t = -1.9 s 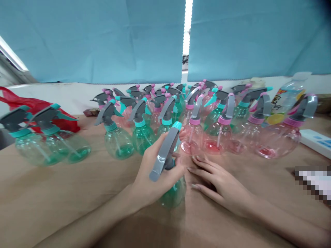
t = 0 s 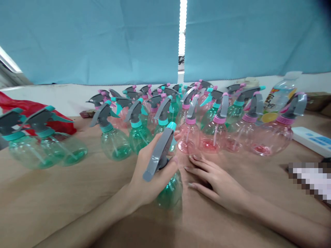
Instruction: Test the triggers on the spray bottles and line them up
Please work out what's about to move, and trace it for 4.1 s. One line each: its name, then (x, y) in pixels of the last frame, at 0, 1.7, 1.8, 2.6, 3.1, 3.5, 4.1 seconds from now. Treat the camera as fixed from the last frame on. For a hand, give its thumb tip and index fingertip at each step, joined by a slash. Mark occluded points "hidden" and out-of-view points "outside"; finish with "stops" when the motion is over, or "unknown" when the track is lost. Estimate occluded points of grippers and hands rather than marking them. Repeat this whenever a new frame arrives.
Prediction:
green spray bottle with grey trigger head: (165, 172) hidden (164, 173) (91, 202) (58, 175) (73, 158) (87, 145)
right hand: (192, 185)/(185, 168) (191, 185)/(186, 169) (191, 185)/(186, 168) (78, 243)/(96, 184) (53, 193)/(65, 163) (103, 152)/(114, 143) (101, 146)/(118, 127)

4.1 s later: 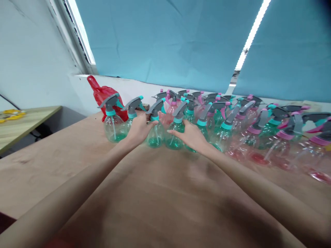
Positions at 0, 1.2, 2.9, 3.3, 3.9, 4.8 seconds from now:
green spray bottle with grey trigger head: (176, 128) (232, 187) (251, 167) (255, 166) (256, 164) (257, 163)
left hand: (156, 122)/(156, 119) (255, 169)/(250, 149) (250, 157)/(259, 149) (259, 158)/(263, 149) (266, 156)/(265, 141) (265, 153)/(262, 140)
right hand: (170, 130)/(179, 118) (217, 217)/(210, 177) (259, 199)/(243, 172) (259, 198)/(244, 172) (259, 196)/(245, 172) (260, 194)/(244, 171)

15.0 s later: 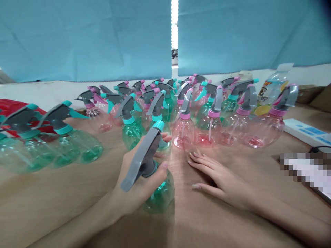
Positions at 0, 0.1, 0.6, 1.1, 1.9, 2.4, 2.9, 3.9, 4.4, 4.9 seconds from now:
left hand: (165, 162)/(172, 137) (165, 163)/(171, 137) (163, 164)/(169, 139) (162, 166)/(166, 150) (162, 161)/(167, 137) (164, 161)/(169, 136) (163, 161)/(170, 136) (164, 160)/(172, 137) (164, 159)/(170, 137) (161, 163)/(163, 154)

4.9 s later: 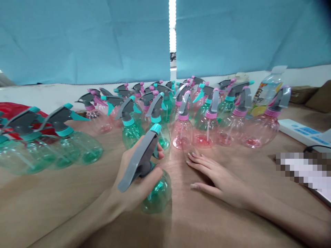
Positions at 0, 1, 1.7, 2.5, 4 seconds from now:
green spray bottle with grey trigger head: (151, 173) (81, 203) (96, 152) (104, 140) (105, 135)
green spray bottle with grey trigger head: (131, 129) (131, 129) (131, 129) (131, 129) (144, 166)
left hand: (160, 164)/(161, 155) (103, 179)/(101, 146) (86, 188)/(88, 183) (87, 184)/(90, 180) (149, 156)/(140, 134)
right hand: (194, 188)/(186, 161) (85, 226)/(100, 187) (98, 163)/(108, 147) (112, 150)/(111, 130) (138, 190)/(146, 162)

